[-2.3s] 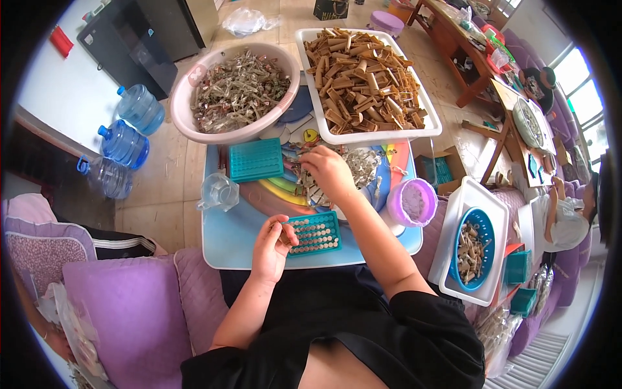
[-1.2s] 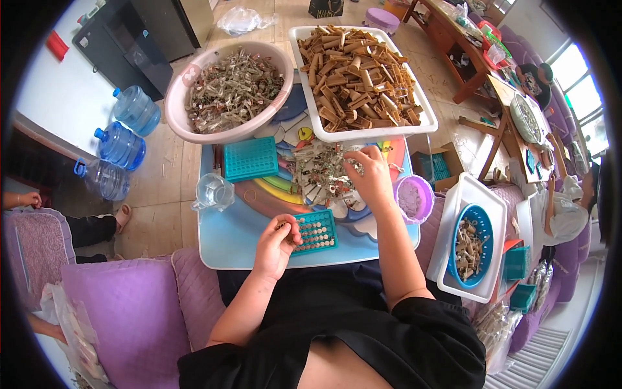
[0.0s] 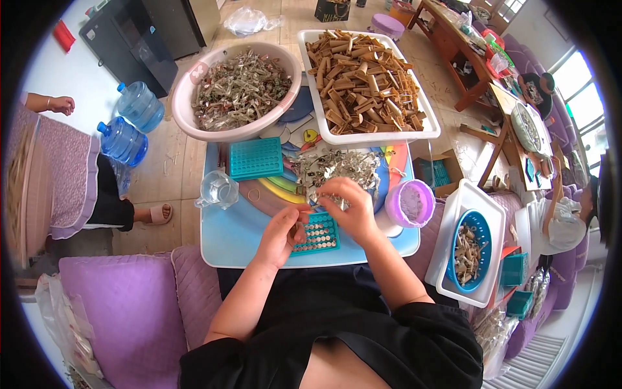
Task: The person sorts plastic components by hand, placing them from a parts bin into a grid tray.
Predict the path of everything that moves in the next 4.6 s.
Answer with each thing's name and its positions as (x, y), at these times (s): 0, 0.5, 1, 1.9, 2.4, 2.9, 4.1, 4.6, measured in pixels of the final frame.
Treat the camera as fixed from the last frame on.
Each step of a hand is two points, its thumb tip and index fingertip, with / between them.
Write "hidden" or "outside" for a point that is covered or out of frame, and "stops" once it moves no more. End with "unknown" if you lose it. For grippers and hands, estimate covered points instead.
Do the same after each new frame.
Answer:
small brown ridged component: (294, 228) (308, 218) (311, 219) (299, 188) (311, 199) (306, 207) (306, 213) (306, 206)
thin silvery strip: hidden hidden hidden (324, 205) (323, 210) (322, 215) (334, 243) (334, 241)
left hand: (293, 210)/(304, 210) (314, 197)/(320, 197) (316, 201)/(321, 202) (310, 181)/(310, 179) (312, 194)/(313, 195) (315, 199)/(317, 196) (321, 217)/(323, 204) (311, 209)/(318, 198)
right hand: (324, 197)/(323, 187) (329, 207)/(326, 199) (326, 172)/(326, 183) (330, 175)/(326, 183) (320, 201)/(320, 191) (331, 201)/(323, 198) (332, 209)/(323, 211) (331, 207)/(326, 206)

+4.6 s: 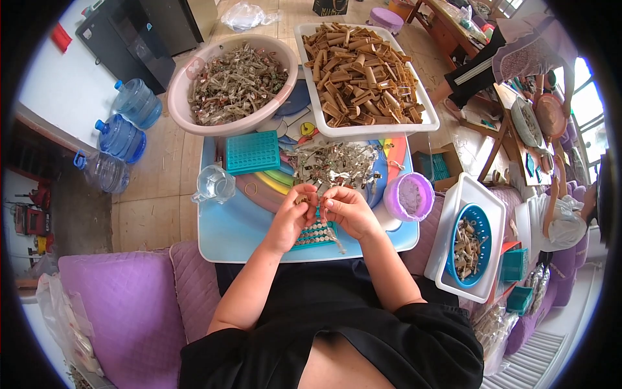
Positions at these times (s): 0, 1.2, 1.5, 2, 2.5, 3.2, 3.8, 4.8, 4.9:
small brown ridged component: (303, 199) (301, 202) (304, 207) (303, 206) (302, 212) (260, 205) (266, 209) (286, 217) (288, 218)
left hand: (308, 203)/(315, 192) (299, 203)/(300, 184) (296, 203)/(300, 191) (293, 201)/(298, 196) (299, 212)/(293, 205) (254, 205)/(253, 198) (259, 208)/(258, 196) (285, 210)/(289, 199) (282, 210)/(286, 199)
right hand: (328, 200)/(323, 199) (307, 216)/(306, 198) (315, 217)/(312, 188) (315, 217)/(312, 185) (310, 223)/(307, 197) (303, 215)/(298, 207) (303, 209)/(302, 204) (295, 209)/(288, 201) (293, 209)/(288, 201)

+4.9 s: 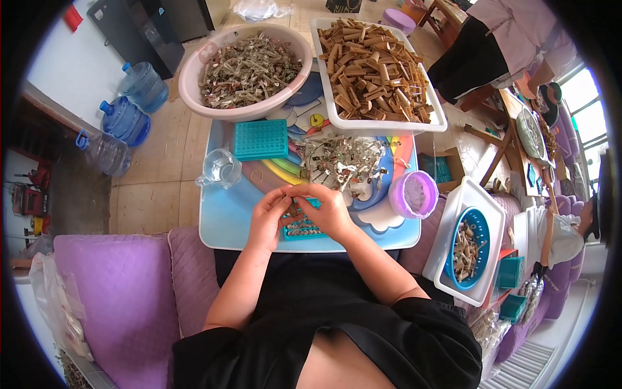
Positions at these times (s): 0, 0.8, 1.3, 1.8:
small brown ridged component: (294, 207) (277, 197) (285, 201) (291, 198)
left hand: (287, 199)/(292, 188) (269, 191)/(273, 180) (281, 195)/(284, 183) (296, 202)/(296, 187)

